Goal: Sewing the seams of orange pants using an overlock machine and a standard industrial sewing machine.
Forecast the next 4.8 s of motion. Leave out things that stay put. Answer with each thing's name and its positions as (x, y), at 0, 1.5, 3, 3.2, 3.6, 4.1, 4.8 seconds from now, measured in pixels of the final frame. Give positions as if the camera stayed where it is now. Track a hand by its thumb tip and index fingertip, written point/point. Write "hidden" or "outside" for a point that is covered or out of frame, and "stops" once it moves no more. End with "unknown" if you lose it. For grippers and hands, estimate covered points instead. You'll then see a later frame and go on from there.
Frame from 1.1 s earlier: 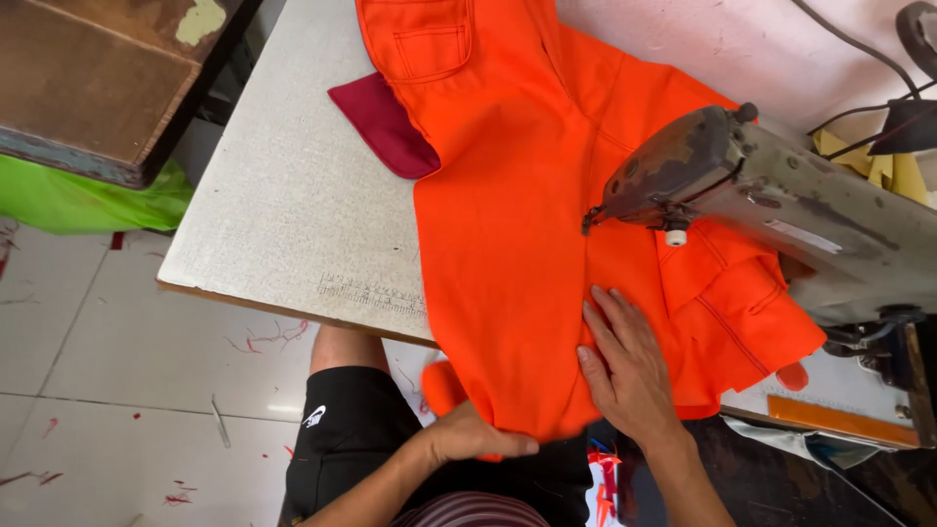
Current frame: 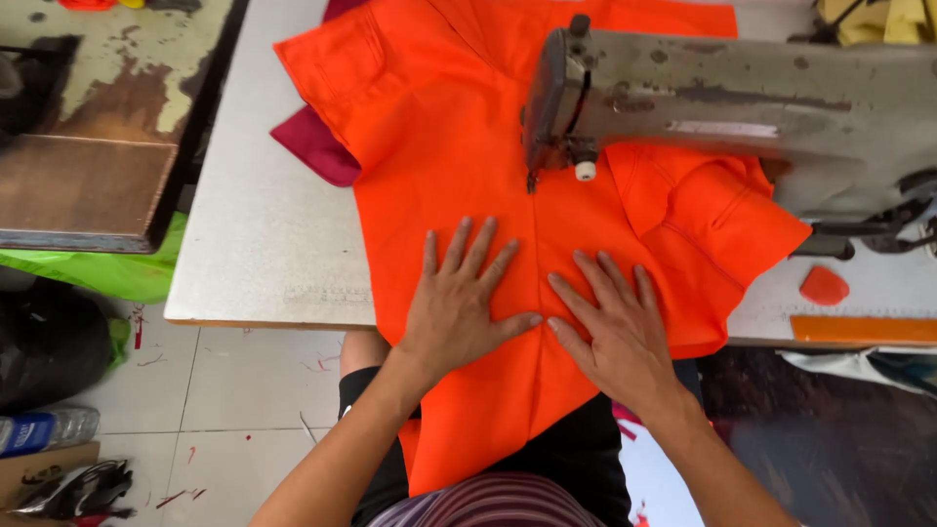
orange pants with maroon pocket lining: (512, 227) (525, 208) (524, 206) (522, 202) (503, 175) (502, 175) (523, 202)
left hand: (543, 319)/(516, 240) (531, 257)/(510, 181) (535, 271)/(507, 196) (533, 258)/(506, 185) (521, 242)/(492, 169) (529, 291)/(515, 223) (531, 312)/(499, 231)
right hand: (551, 323)/(549, 274) (557, 265)/(552, 220) (555, 265)/(561, 208) (556, 252)/(562, 197) (550, 250)/(565, 186) (564, 291)/(577, 223) (540, 317)/(550, 259)

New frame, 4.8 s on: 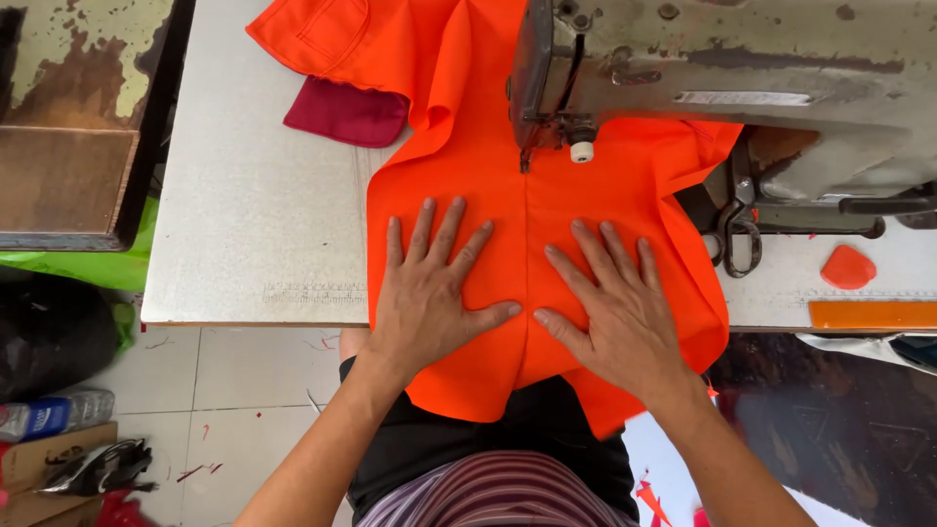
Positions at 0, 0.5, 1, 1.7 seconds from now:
left hand: (525, 311)/(489, 222) (524, 283)/(489, 197) (522, 256)/(489, 175) (523, 223)/(492, 142)
right hand: (535, 317)/(546, 251) (538, 291)/(547, 223) (541, 266)/(547, 199) (542, 234)/(546, 168)

